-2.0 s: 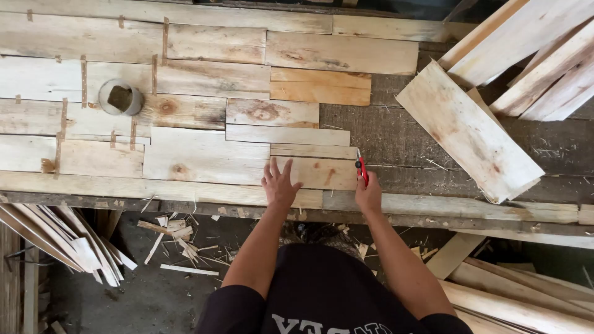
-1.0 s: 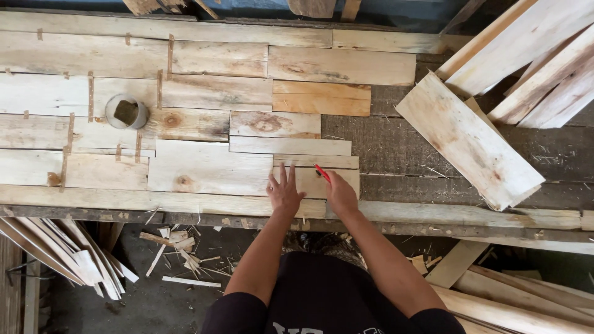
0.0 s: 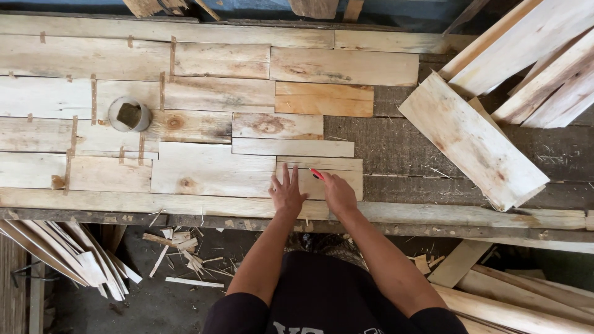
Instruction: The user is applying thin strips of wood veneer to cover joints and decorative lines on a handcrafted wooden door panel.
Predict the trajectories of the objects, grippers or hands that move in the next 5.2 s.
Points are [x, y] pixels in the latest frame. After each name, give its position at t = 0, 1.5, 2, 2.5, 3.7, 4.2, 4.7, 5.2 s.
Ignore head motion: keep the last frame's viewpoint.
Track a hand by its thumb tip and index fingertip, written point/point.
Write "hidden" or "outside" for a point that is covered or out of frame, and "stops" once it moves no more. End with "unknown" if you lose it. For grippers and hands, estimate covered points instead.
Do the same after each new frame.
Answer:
red utility knife: [316, 174] [322, 161] [323, 161] [333, 171] [357, 191] [390, 186] [424, 178] [433, 181]
left hand: [308, 197]/[294, 166] [309, 197]/[295, 165] [309, 198]/[295, 166] [309, 198]/[295, 166] [306, 194]/[295, 172] [325, 184]/[319, 176] [382, 177]/[375, 176] [410, 177]/[406, 168]
right hand: [327, 183]/[323, 175] [330, 175]/[328, 158] [331, 175]/[330, 160] [336, 182]/[338, 176] [361, 201]/[364, 197] [391, 197]/[395, 193] [429, 185]/[430, 177] [485, 155]/[505, 133]

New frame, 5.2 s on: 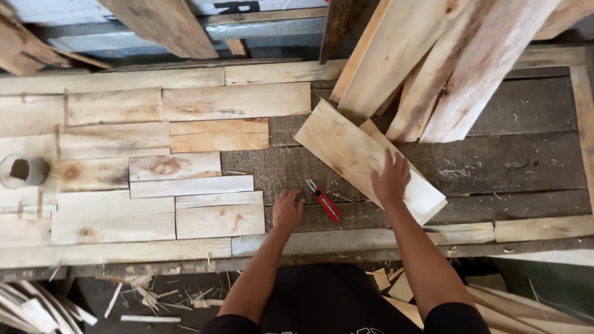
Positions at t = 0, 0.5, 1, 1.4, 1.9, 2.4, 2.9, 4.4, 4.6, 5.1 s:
red utility knife: [325, 202] [324, 194] [364, 157] [379, 143] [338, 197] [366, 192] [344, 181] [358, 173] [351, 175] [345, 167]
wide veneer sheet with orange stain: [368, 161] [368, 161] [368, 161] [369, 161] [339, 204] [330, 198] [339, 204] [359, 202] [356, 205] [353, 196]
left hand: [302, 200]/[298, 191] [305, 205]/[304, 192] [307, 208]/[305, 195] [307, 206]/[304, 196] [253, 187]/[276, 182] [266, 194]/[267, 191] [269, 196]/[273, 194] [259, 204]/[260, 204] [270, 208]/[269, 205] [270, 210]/[268, 205]
right hand: [373, 172]/[388, 149] [324, 203]/[330, 185] [365, 163]/[371, 157] [376, 155]/[386, 144] [331, 206]/[345, 204] [364, 200]/[368, 196] [342, 194]/[351, 181] [359, 183]/[362, 180] [353, 185]/[356, 180] [347, 175]/[351, 171]

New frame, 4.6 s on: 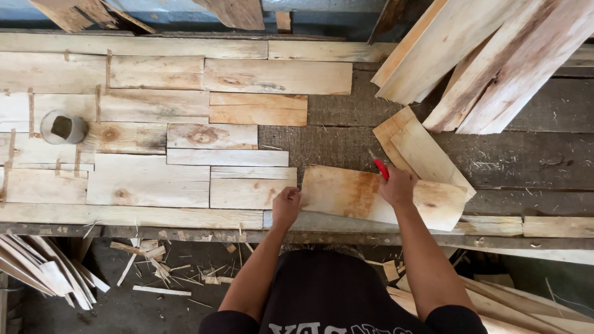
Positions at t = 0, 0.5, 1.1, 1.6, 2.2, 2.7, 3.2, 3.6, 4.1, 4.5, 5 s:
red utility knife: [381, 167] [375, 159] [369, 162] [366, 165] [350, 181] [342, 192] [397, 182] [432, 156] [428, 147] [433, 147] [437, 147]
wide veneer sheet with orange stain: [382, 198] [380, 188] [375, 189] [372, 188] [369, 186] [361, 193] [369, 198] [375, 197] stops
left hand: [299, 193]/[297, 190] [298, 195]/[296, 190] [294, 194]/[293, 190] [292, 194]/[292, 190] [295, 201]/[293, 192] [296, 202]/[293, 198] [340, 203]/[337, 200] [373, 204]/[367, 194] [375, 203]/[370, 192] [375, 204]/[369, 191] [375, 197]/[359, 170]
right hand: [381, 176]/[386, 172] [377, 166]/[381, 163] [371, 168]/[376, 165] [369, 170]/[372, 163] [354, 190]/[355, 180] [344, 198]/[348, 192] [393, 185]/[403, 184] [428, 164]/[439, 159] [425, 156]/[433, 153] [431, 154]/[438, 151] [437, 153]/[442, 147]

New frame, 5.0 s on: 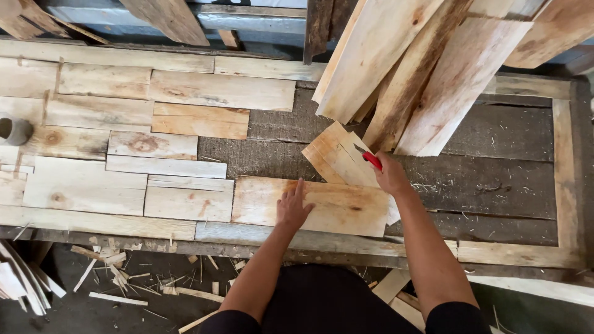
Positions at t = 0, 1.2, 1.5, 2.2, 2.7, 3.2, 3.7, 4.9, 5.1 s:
red utility knife: [370, 159] [364, 152] [357, 167] [422, 111] [431, 94] [430, 101] [392, 89] [351, 128] [343, 151]
cracked veneer sheet with orange edge: [345, 165] [350, 166] [347, 195] [353, 205] stops
long wide pale veneer sheet: [373, 56] [373, 56] [373, 56] [373, 56] [373, 56] [403, 18] [409, 16] [253, 93] [299, 147]
long veneer strip with dark bark edge: [414, 76] [414, 76] [414, 76] [430, 49] [431, 50] [437, 59] stops
left hand: [314, 206]/[299, 178] [308, 208]/[302, 190] [279, 187]/[280, 181] [324, 133]/[321, 125] [359, 116]/[354, 107] [356, 91]/[340, 71] [355, 73]/[337, 51] [308, 151]/[308, 147] [325, 190]/[324, 183]
right hand: [370, 165]/[375, 159] [368, 158]/[367, 152] [358, 177]/[358, 174] [407, 104]/[422, 107] [414, 91]/[425, 92] [422, 90]/[417, 94] [387, 82]/[411, 64] [349, 131]/[355, 118] [341, 158]/[348, 146]

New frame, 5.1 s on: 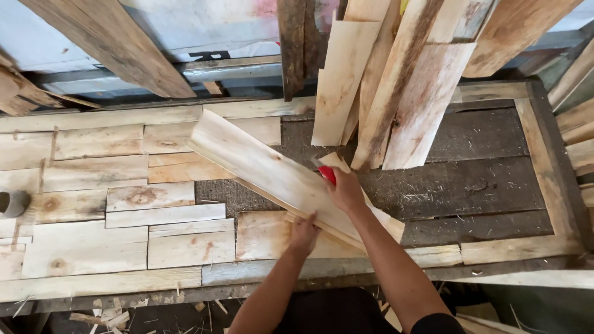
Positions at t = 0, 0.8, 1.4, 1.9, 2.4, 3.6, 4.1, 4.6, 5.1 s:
red utility knife: [326, 173] [366, 192] [321, 214] [333, 213] [333, 213] [327, 205] [347, 199] [370, 212] [370, 212]
long wide pale veneer sheet: [283, 176] [354, 221] [354, 221] [401, 227] stops
bunch of short pale veneer pieces: [342, 83] [342, 83] [342, 83] [342, 83] [341, 82] [262, 197] [294, 208] [341, 198] [341, 198]
long veneer strip with dark bark edge: [394, 83] [394, 83] [394, 83] [394, 83] [394, 83] [394, 83] [394, 83] [394, 83] [391, 63]
left hand: [314, 213]/[313, 206] [323, 233]/[322, 238] [288, 203]/[287, 209] [311, 139]/[301, 131] [324, 107]/[319, 103] [285, 213]/[287, 218] [312, 223]/[316, 228] [321, 193]/[321, 204] [347, 166]/[346, 169]
right hand: [324, 180]/[329, 169] [368, 203]/[372, 194] [320, 207]/[328, 199] [332, 128]/[354, 111] [340, 115]/[344, 107] [330, 209]/[333, 202] [358, 203]/[355, 198] [376, 144]/[391, 130] [371, 114]/[383, 99]

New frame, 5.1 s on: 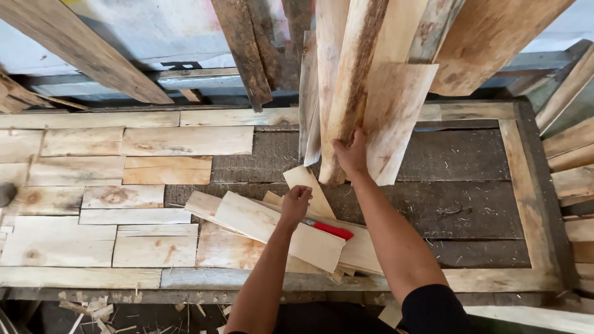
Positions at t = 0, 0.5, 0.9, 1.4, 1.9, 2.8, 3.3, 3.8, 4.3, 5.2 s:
curled tan veneer strip: [329, 65] [324, 78] [252, 166] [290, 226] stops
long veneer strip with dark bark edge: [350, 91] [357, 96] [303, 115] [239, 186] [212, 216] [101, 211] [104, 222] [100, 228] [95, 232] outside
left hand: [310, 189]/[310, 191] [321, 168]/[313, 160] [308, 188]/[311, 191] [293, 240]/[295, 254] [235, 229]/[245, 230] [127, 232]/[118, 224] [128, 246]/[130, 242] [122, 252]/[122, 243] [119, 254]/[118, 244] [32, 279]/[36, 268]
right hand: [333, 139]/[348, 125] [335, 156]/[338, 152] [335, 176]/[337, 169] [320, 215]/[316, 210] [258, 229]/[254, 218] [156, 237]/[156, 228] [148, 258]/[151, 251] [149, 259]/[149, 251] [138, 262]/[140, 253] [65, 285]/[70, 278]

